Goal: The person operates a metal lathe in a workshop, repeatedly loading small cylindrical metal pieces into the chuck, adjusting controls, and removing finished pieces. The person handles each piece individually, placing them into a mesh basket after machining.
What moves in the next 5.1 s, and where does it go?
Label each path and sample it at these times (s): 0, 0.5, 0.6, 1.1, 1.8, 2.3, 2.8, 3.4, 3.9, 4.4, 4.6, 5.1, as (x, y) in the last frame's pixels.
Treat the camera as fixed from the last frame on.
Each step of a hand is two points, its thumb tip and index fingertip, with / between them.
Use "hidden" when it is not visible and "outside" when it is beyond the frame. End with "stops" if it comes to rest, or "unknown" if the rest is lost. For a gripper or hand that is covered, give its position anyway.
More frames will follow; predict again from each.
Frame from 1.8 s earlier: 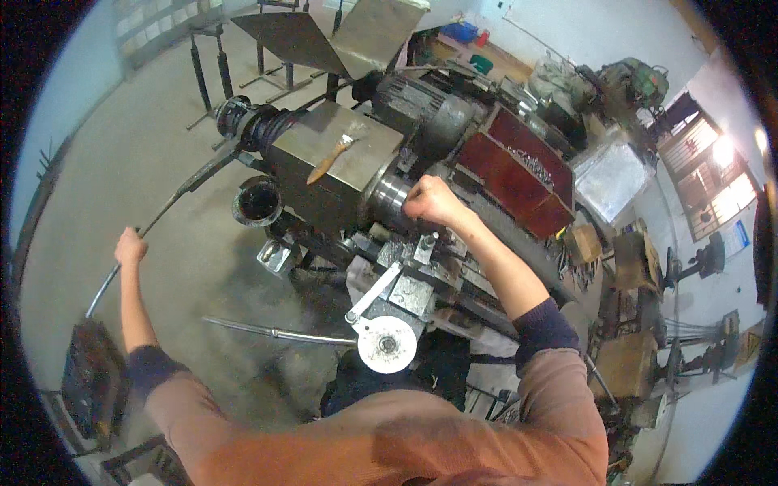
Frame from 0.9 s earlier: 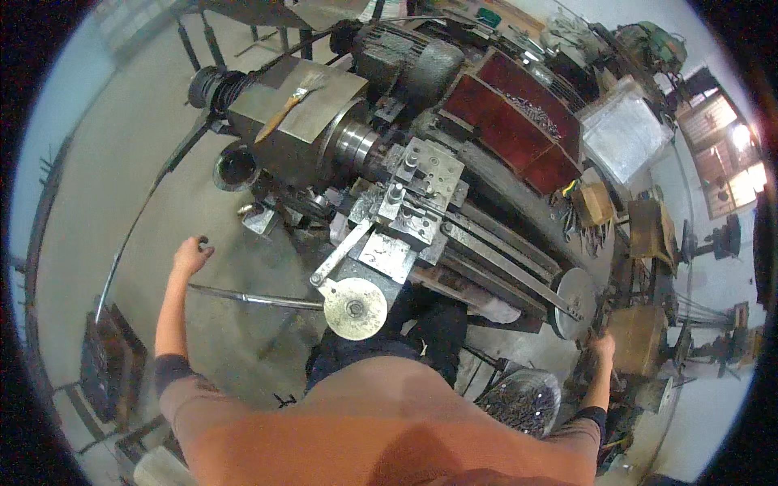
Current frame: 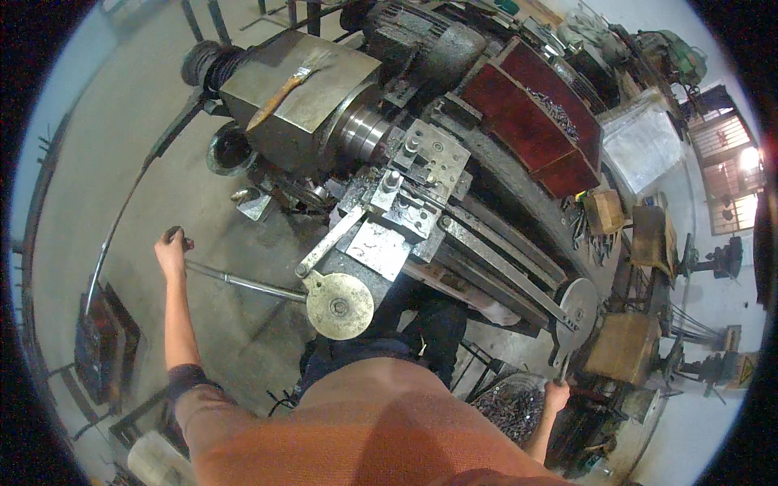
long curved steel lever: (136, 185) (136, 185) (136, 185) (136, 185) (136, 185) (136, 185) (136, 185) (130, 197) (162, 202) (167, 194) stops
steel lever with pale disc: (286, 293) (279, 285) (281, 282) (298, 259) (296, 259) (304, 256) stops
steel lever with large grey disc: (570, 343) (574, 342) (575, 342) (573, 344) (584, 339) (588, 345) stops
small metal cylinder: (381, 140) (381, 140) (381, 140) (381, 140) (381, 140) (381, 140) (381, 140) (370, 143) (477, 124) (597, 295) (558, 394) hidden
left hand: (179, 230)/(179, 227) (189, 243)/(192, 243) (199, 224)/(203, 223) (241, 171)/(244, 175) (242, 167)/(246, 171) (250, 199)/(238, 193) (251, 201)/(246, 198) (129, 212)/(121, 213) (163, 232)/(151, 237) (299, 216)/(299, 205) (295, 203)/(295, 192) (290, 200)/(290, 193)
right hand: (551, 384)/(557, 382) (562, 383)/(572, 381) (567, 377)/(576, 376) (556, 386)/(559, 391) (588, 357)/(596, 359) (533, 374)/(544, 369) (574, 335)/(582, 323) (373, 154)/(378, 142) (473, 138)/(481, 134) (587, 312)/(597, 297) (553, 398)/(556, 393) (497, 396)/(502, 393)

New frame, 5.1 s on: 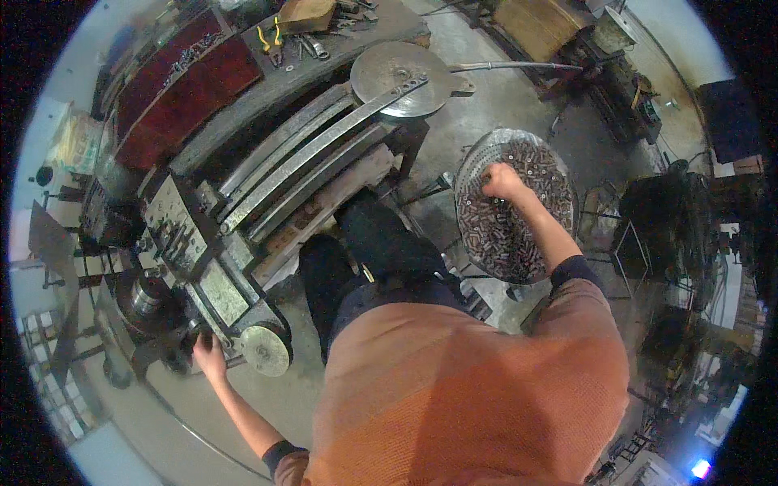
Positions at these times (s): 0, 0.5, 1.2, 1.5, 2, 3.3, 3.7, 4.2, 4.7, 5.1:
long curved steel lever: (188, 429) (188, 429) (188, 429) (188, 429) (188, 429) (177, 446) (182, 452) stops
steel lever with large grey disc: (445, 70) (445, 70) (445, 70) (445, 70) (445, 70) (445, 70) (445, 70) (472, 61) (463, 82) (457, 87)
steel tool carriage: (198, 255) (198, 255) (198, 255) (198, 255) (198, 255) (198, 255) (198, 255) (246, 202) (217, 235) (209, 244)
small metal cylinder: hidden (485, 180) (323, 184) (226, 272) (170, 323) (159, 271) (149, 283) stops
left hand: (211, 336)/(208, 332) (210, 334)/(206, 330) (199, 299)/(188, 288) (228, 277)/(236, 286) (175, 335)/(179, 328) (190, 443)/(185, 444) (219, 361)/(217, 358) (196, 375)/(200, 374) (195, 354)/(195, 355) (191, 360)/(193, 358)
right hand: (485, 189)/(486, 179) (485, 190)/(491, 180) (370, 211)/(329, 193) (278, 278)/(240, 279) (186, 309)/(177, 315) (162, 266)/(160, 260) (281, 133)/(262, 127) (506, 68)/(506, 62) (506, 119)/(516, 114) (502, 124)/(514, 120)

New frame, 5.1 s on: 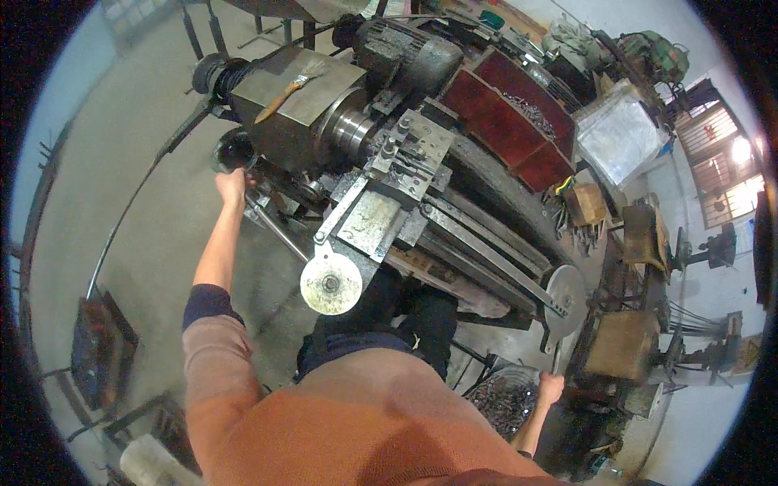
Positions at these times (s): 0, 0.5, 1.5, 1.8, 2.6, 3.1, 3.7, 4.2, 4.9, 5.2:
long curved steel lever: (143, 180) (143, 180) (143, 180) (143, 180) (143, 180) (152, 156) (162, 198) (149, 215) (154, 220) (155, 216)
steel lever with pale disc: (292, 245) (276, 244) (276, 274) stops
steel lever with large grey disc: (560, 332) (563, 326) (565, 329) (573, 327) stops
small metal cylinder: (367, 134) (367, 134) (367, 134) (367, 134) (367, 134) (367, 134) (362, 133) (361, 158) (369, 136) (373, 139)
left hand: (239, 169)/(241, 172) (226, 168)/(227, 170) (179, 250)/(177, 250) (176, 251)/(173, 256) (246, 207)/(243, 199) (163, 167)/(158, 163) (175, 211)/(164, 213) (358, 155)/(362, 169) (150, 215)/(145, 218) (165, 228)/(155, 231)
right hand: (547, 374)/(552, 380) (560, 359)/(569, 365) (554, 369)/(562, 373) (577, 355)/(584, 358) (550, 354)/(556, 349) (433, 149)/(430, 128) (371, 138)/(371, 128) (370, 194)/(359, 175) (376, 141)/(368, 134) (373, 138)/(373, 133)

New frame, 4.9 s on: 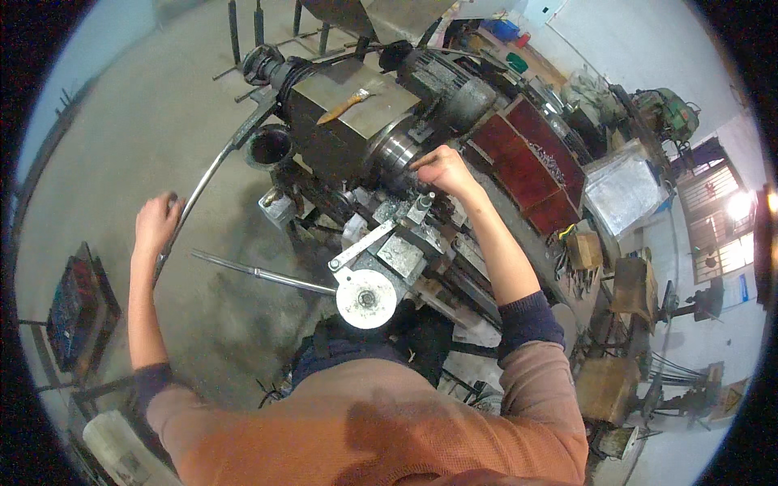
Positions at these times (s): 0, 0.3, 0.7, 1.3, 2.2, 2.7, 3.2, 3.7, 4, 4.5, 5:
long curved steel lever: (190, 204) (188, 200) (151, 154) (191, 152) stops
steel lever with pale disc: (314, 287) (314, 287) (314, 287) (314, 287) (314, 287) (311, 282) (311, 284) (330, 262) stops
steel lever with large grey disc: (570, 346) (570, 346) (570, 346) (570, 346) (554, 366) (549, 367) (550, 365) (557, 367) (553, 366) (563, 367) (568, 362)
steel tool carriage: (422, 226) (422, 226) (422, 226) (422, 226) (427, 226) (428, 224) (429, 224) (433, 220) stops
left hand: (180, 197)/(173, 199) (191, 214)/(179, 214) (147, 166)/(145, 163) (262, 195)/(263, 190) (202, 223)/(200, 230) (204, 211)/(202, 213) (200, 214)/(200, 214) (266, 175)/(267, 178) (273, 168)/(274, 172) (268, 172)/(268, 175) (260, 193)/(249, 191)
right hand: (422, 174)/(414, 165) (420, 170)/(418, 165) (423, 167)/(425, 165) (544, 282)/(545, 266) (539, 404)/(544, 405) (528, 405)/(535, 408) (531, 403)/(538, 405) (552, 395)/(555, 398) (533, 405)/(539, 407) (556, 389)/(565, 387) (521, 400)/(536, 395)

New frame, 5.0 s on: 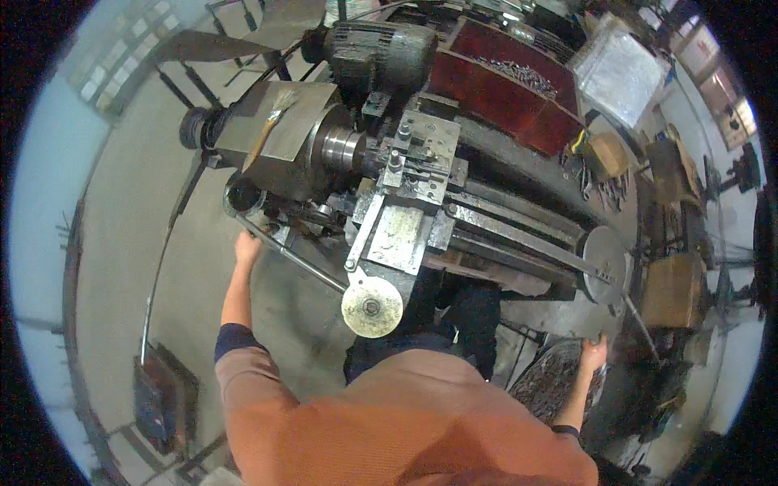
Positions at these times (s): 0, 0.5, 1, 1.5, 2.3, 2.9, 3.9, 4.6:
long curved steel lever: (165, 243) (165, 243) (168, 237) (163, 255) (201, 260) stops
small metal cylinder: (371, 156) (371, 156) (371, 156) (367, 148) (434, 230) (482, 284) (471, 256) (550, 89)
left hand: (262, 231)/(253, 233) (283, 234)/(278, 231) (186, 236)/(180, 232) (169, 264)/(157, 263) (267, 266)/(260, 251) (476, 289)/(481, 278) (462, 263)/(465, 255) (320, 226)/(319, 225)
right hand: (590, 340)/(604, 331) (600, 318)/(611, 306) (423, 160)/(414, 135) (379, 156)/(379, 149) (455, 267)/(437, 242) (501, 331)/(481, 295) (485, 306)/(467, 270) (552, 128)/(549, 96)

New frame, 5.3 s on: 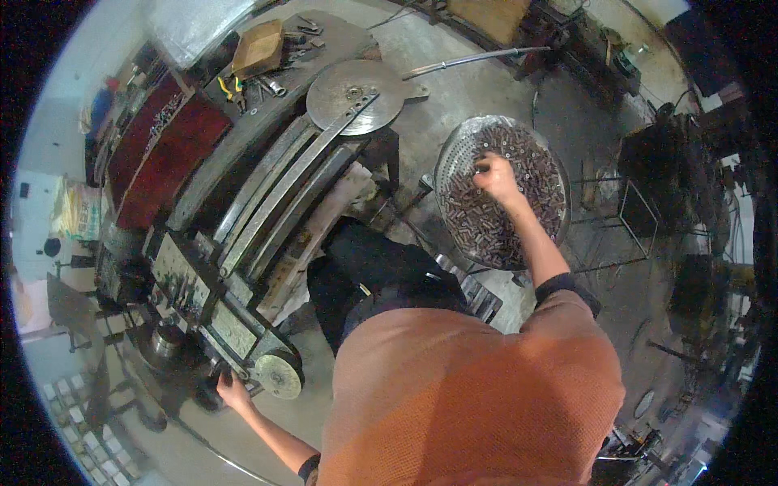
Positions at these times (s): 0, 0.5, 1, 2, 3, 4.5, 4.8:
long curved steel lever: (225, 458) (225, 458) (225, 458) (225, 458) (259, 471) (235, 464) (235, 464)
steel lever with large grey disc: (399, 80) (399, 80) (399, 80) (399, 80) (399, 80) (399, 80) (433, 63)
steel tool carriage: (204, 304) (204, 304) (204, 304) (204, 304) (204, 304) (204, 304) (238, 260)
small metal cylinder: hidden hidden (480, 140) (264, 254) (190, 278) stops
left hand: (229, 371)/(222, 371) (229, 375)/(221, 374) (232, 374)/(228, 373) (232, 324)/(242, 326) (264, 467)/(269, 471) (254, 394)/(251, 394) (233, 411)/(236, 409)
right hand: (475, 178)/(475, 163) (481, 157)/(485, 147) (481, 157)/(481, 143) (274, 319)/(241, 335) (182, 313)/(177, 310) (325, 102)/(309, 92) (468, 64)/(466, 58)

